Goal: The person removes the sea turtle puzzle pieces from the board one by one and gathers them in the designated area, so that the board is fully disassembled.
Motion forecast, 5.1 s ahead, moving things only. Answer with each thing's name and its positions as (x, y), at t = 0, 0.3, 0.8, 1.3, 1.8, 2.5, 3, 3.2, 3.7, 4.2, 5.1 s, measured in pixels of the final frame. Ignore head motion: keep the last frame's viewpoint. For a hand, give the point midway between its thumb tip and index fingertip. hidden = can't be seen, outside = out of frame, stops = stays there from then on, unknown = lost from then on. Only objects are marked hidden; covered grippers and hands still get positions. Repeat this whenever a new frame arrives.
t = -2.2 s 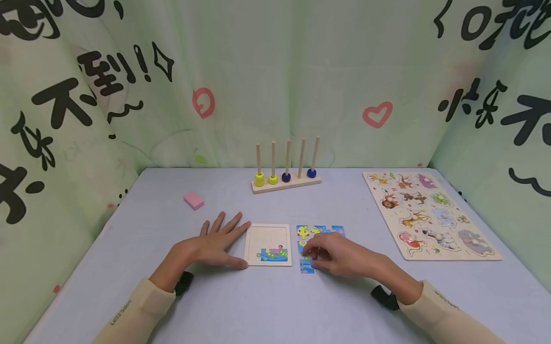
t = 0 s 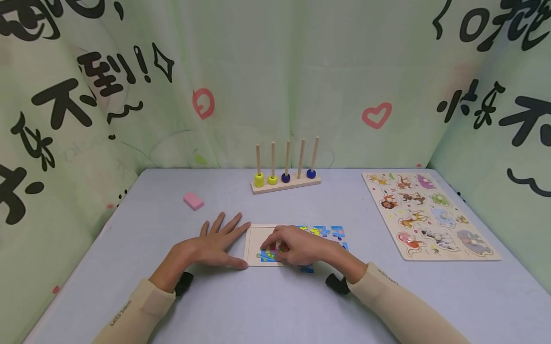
blue and green jigsaw piece: (267, 256) (267, 256) (267, 255) (267, 256) (267, 253) (290, 250) (317, 255) (324, 260) (328, 268) stops
right hand: (276, 252) (277, 252) (277, 252) (277, 252) (278, 250) (300, 248) (325, 252) (332, 256) (336, 263) stops

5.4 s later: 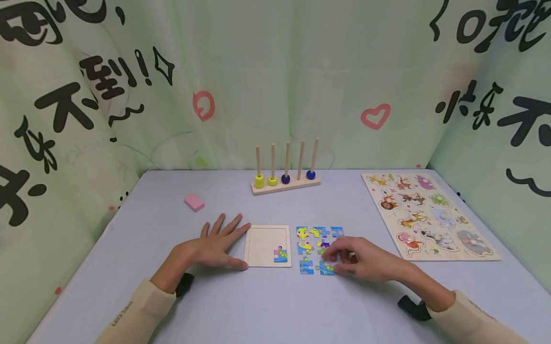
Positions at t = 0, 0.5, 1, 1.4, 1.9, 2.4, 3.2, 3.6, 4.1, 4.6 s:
pink, green and blue corner jigsaw piece: (281, 255) (281, 255) (281, 255) (280, 256) (280, 255) (281, 255) (291, 251) (305, 253) (328, 257) (343, 265)
right hand: (333, 262) (304, 257) (287, 257) (287, 259) (287, 258) (287, 257) (298, 249) (312, 253) (336, 259) (347, 264)

